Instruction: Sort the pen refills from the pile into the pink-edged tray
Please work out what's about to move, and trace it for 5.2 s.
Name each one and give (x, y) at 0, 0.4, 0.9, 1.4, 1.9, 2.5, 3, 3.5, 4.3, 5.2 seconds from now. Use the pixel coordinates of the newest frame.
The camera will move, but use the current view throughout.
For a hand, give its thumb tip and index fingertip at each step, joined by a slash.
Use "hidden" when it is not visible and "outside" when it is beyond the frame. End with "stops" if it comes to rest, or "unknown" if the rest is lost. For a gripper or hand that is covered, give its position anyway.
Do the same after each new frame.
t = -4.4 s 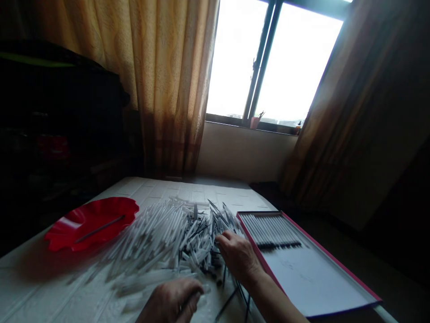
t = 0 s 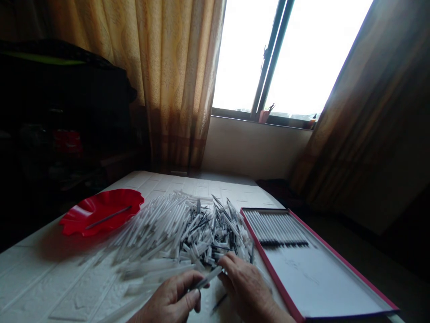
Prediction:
translucent white pen barrel: (203, 282) (202, 282) (202, 285) (204, 287) (200, 283) (203, 286) (202, 287) (202, 285) (202, 286) (191, 269)
small black pen end plug: hidden (222, 268) (220, 273) hidden hidden (221, 280) hidden hidden hidden hidden
left hand: (206, 293)/(207, 297) (204, 286)/(206, 295) (207, 288)/(208, 299) (205, 292)/(209, 299) (203, 289)/(206, 299) (201, 293)/(208, 299) (200, 294)/(207, 301) (201, 294)/(207, 303) (200, 293)/(205, 301) (194, 273)/(197, 275)
right hand: (225, 273)/(219, 274) (223, 270)/(219, 267) (222, 274)/(215, 275) (220, 272)/(228, 293) (222, 277)/(219, 279) (219, 268)/(226, 295) (219, 270)/(226, 292) (222, 278)/(222, 282) (222, 275)/(222, 283) (227, 262)/(227, 271)

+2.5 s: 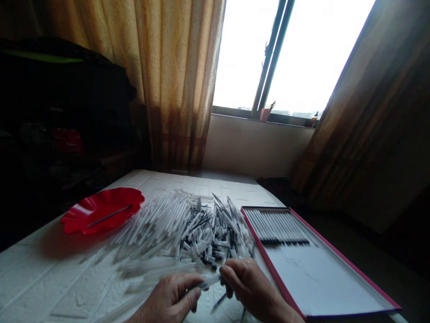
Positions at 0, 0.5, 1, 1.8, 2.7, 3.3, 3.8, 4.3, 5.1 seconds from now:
translucent white pen barrel: (203, 284) (202, 285) (202, 283) (203, 284) (192, 267) (190, 267) stops
left hand: (202, 291)/(208, 297) (200, 292)/(208, 299) (201, 291)/(208, 301) (200, 291)/(206, 299) (194, 271)/(198, 273) (197, 269)/(198, 273) (194, 264)/(194, 265) (197, 270)/(197, 273) (194, 268)/(195, 265)
right hand: (219, 267)/(227, 293) (219, 268)/(227, 290) (222, 276)/(223, 280) (222, 273)/(222, 281) (228, 260)/(227, 269) (221, 271)/(213, 271) (223, 261)/(215, 254) (215, 256)/(208, 253) (219, 252)/(213, 249)

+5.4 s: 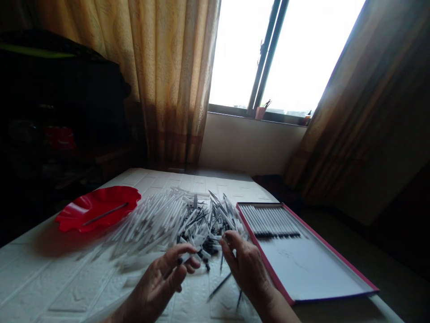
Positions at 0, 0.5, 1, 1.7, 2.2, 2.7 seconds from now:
translucent white pen barrel: (187, 257) (202, 261) (203, 261) (205, 273) (202, 274) (201, 277)
small clear pen tip: (221, 240) (224, 238) (225, 249) (221, 268) hidden hidden
left hand: (183, 264)/(195, 252) (196, 273)/(202, 250) (197, 272)/(201, 264) (196, 278)/(200, 289) (195, 278)/(198, 290) (193, 280)/(194, 294)
right hand: (224, 239)/(222, 238) (224, 239)/(220, 237) (223, 251)/(222, 252) (218, 262)/(219, 284) (211, 264)/(225, 284) (208, 271)/(223, 288)

